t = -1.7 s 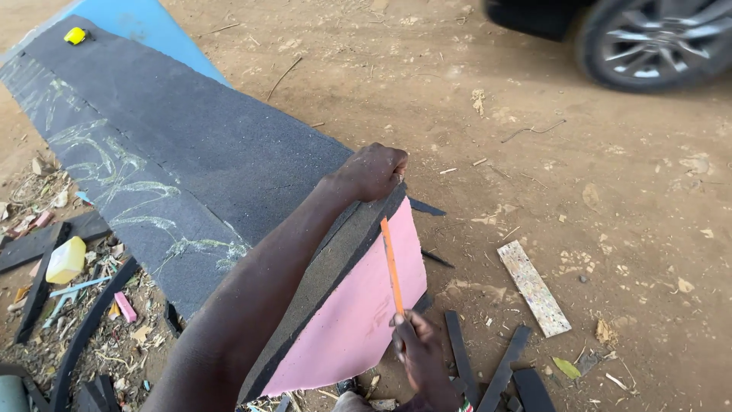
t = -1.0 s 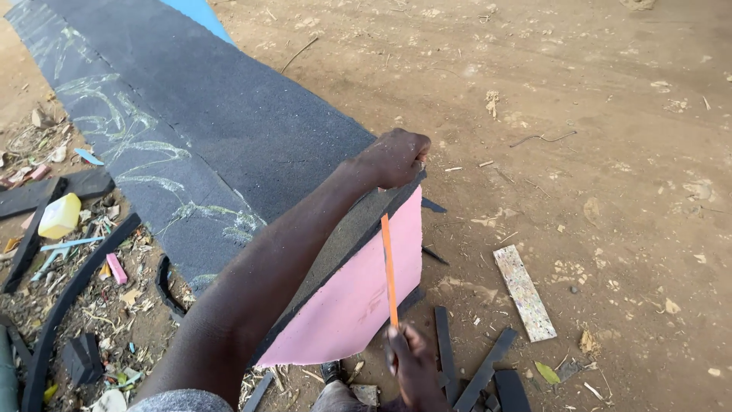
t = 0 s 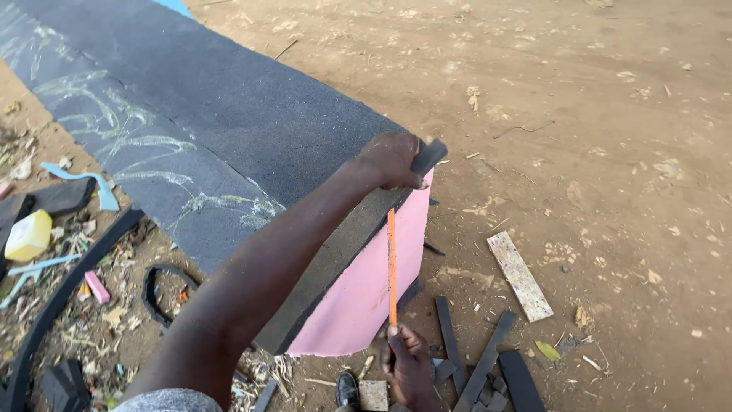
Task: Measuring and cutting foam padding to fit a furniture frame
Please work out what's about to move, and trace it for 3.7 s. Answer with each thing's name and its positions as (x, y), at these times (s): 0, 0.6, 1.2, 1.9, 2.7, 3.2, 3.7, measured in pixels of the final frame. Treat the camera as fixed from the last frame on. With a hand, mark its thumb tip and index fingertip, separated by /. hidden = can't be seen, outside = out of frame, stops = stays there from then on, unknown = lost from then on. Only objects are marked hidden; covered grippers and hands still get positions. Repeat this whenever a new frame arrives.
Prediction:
orange hacksaw blade: (392, 261) (379, 251) (371, 199) (369, 203) (349, 237) (337, 295) (334, 233)
long dark grey foam strip: (349, 246) (354, 237) (358, 230) (376, 218) (387, 213) (380, 223) (362, 233)
left hand: (422, 185)/(413, 162) (413, 170)/(418, 161) (418, 170)/(427, 161) (397, 203)/(391, 191) (388, 195)/(408, 185) (391, 241)/(378, 220) (302, 339)/(272, 278)
right hand: (390, 325)/(384, 338) (375, 316)/(380, 291) (364, 285)/(375, 260) (363, 267)/(352, 270) (344, 313)/(336, 321) (327, 362)/(320, 370) (328, 312)/(318, 321)

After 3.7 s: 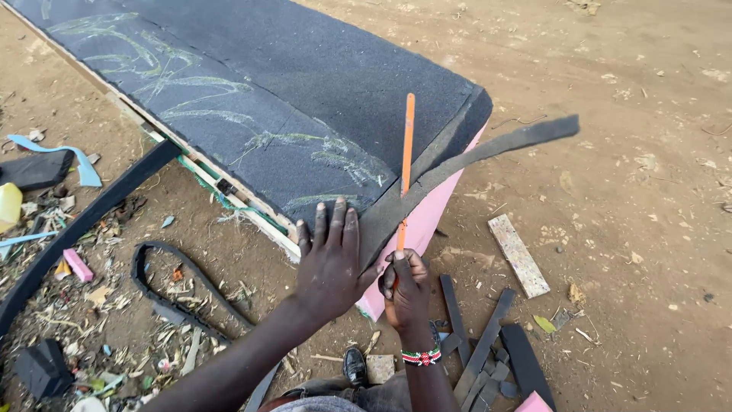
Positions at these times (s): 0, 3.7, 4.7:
orange hacksaw blade: (406, 177) (438, 297) (370, 139)
long dark grey foam strip: (452, 167) (244, 185) (258, 411)
left hand: (386, 273)/(352, 215) (247, 305)/(215, 293) (371, 229)/(292, 226)
right hand: (399, 255)/(388, 264) (447, 351)/(439, 356) (396, 214)/(429, 210)

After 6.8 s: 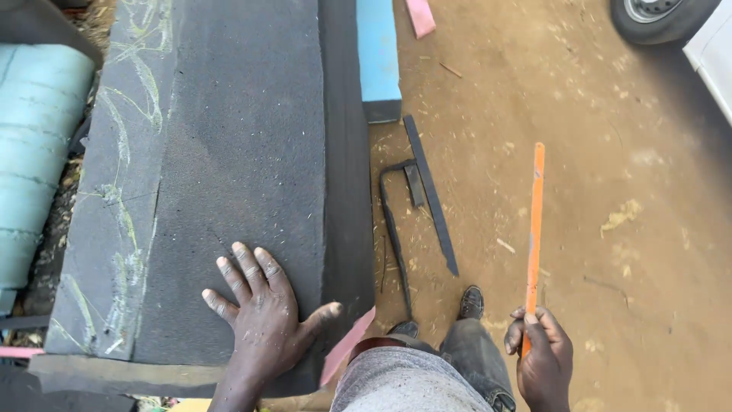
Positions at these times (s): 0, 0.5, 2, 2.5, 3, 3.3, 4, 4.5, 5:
orange hacksaw blade: (535, 243) (622, 161) outside outside outside outside outside outside outside
left hand: (340, 305)/(257, 252) (332, 236)/(255, 227) (325, 21)/outside (326, 8)/outside outside outside outside outside outside
right hand: (531, 316)/(514, 322) (623, 221)/(609, 227) outside outside unknown

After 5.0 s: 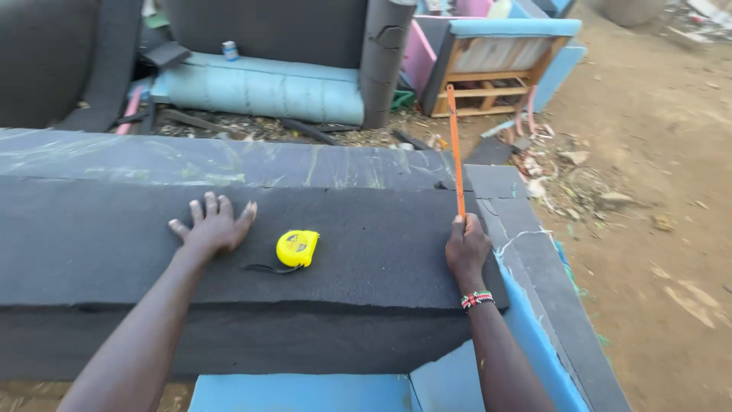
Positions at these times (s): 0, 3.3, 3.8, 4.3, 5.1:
orange hacksaw blade: (456, 154) hidden hidden hidden outside
yellow tape measure: (297, 248) hidden hidden outside outside
left hand: (255, 205)/(223, 198) outside outside outside outside

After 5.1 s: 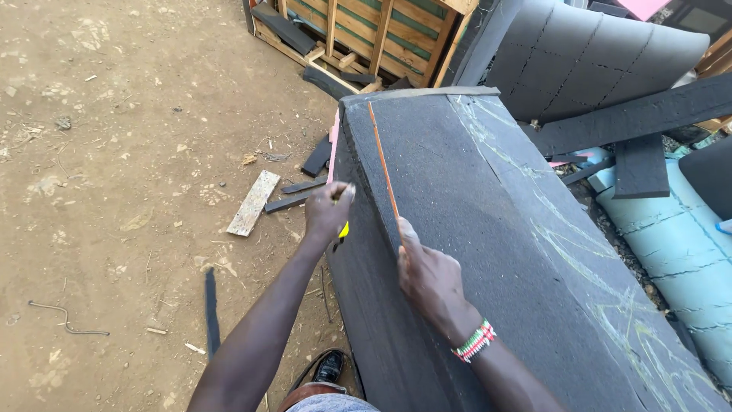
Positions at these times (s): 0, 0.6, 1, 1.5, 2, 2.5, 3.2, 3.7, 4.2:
orange hacksaw blade: (384, 166) (357, 139) (354, 138) (359, 155) (358, 159) (357, 162) (355, 166) (358, 176) (421, 235)
yellow tape measure: (343, 230) (351, 201) (349, 199) (349, 197) (346, 195) (340, 198) (335, 199) (330, 199) (318, 240)
short thin dark foam sliver: hidden hidden hidden hidden (367, 179) (366, 183) (365, 184) (362, 190) (333, 244)
left hand: (352, 190)/(354, 195) (360, 165)/(361, 167) (358, 166)/(360, 169) (358, 166)/(359, 172) (357, 164)/(356, 171) (360, 162)/(356, 175) (350, 165)/(348, 178) (345, 166)/(343, 179) (338, 217)/(340, 217)
right hand: (404, 255)/(403, 220) (380, 200)/(374, 180) (384, 203)/(377, 181) (388, 226)/(383, 198) (389, 234)/(382, 204) (390, 228)/(382, 207) (384, 233)/(382, 209) (385, 247)/(384, 223) (446, 328)/(449, 294)

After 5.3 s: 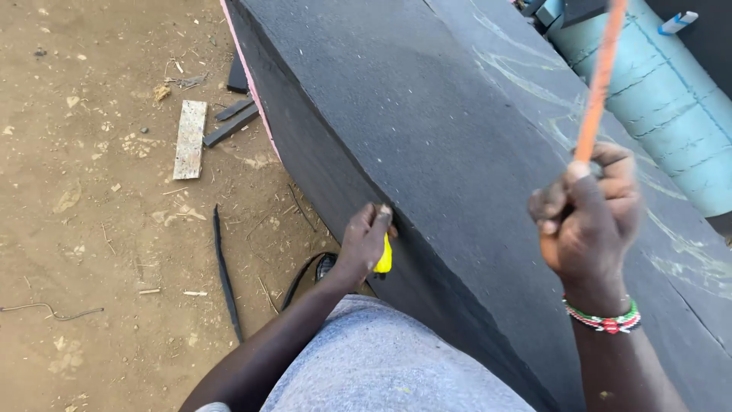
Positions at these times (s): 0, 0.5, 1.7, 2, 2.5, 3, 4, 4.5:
orange hacksaw blade: (602, 80) (705, 248) (486, 301) (474, 293) (459, 279) (491, 323) (483, 279) (316, 218)
yellow tape measure: (383, 256) (459, 369) (478, 393) (475, 388) (467, 364) (466, 368) (415, 392) (321, 313)
left hand: (387, 207)/(392, 222) (509, 331)/(490, 350) (515, 350)/(514, 368) (505, 346)/(504, 355) (490, 327)/(490, 327) (491, 333)/(492, 330) (457, 386)/(463, 328) (354, 279)/(359, 287)
right hand: (571, 164)/(584, 157) (642, 329)/(647, 319) (554, 391)/(564, 399) (539, 377)/(555, 390) (523, 353)/(541, 366) (564, 411)/outside (527, 386)/(527, 385) (355, 301)/(358, 296)

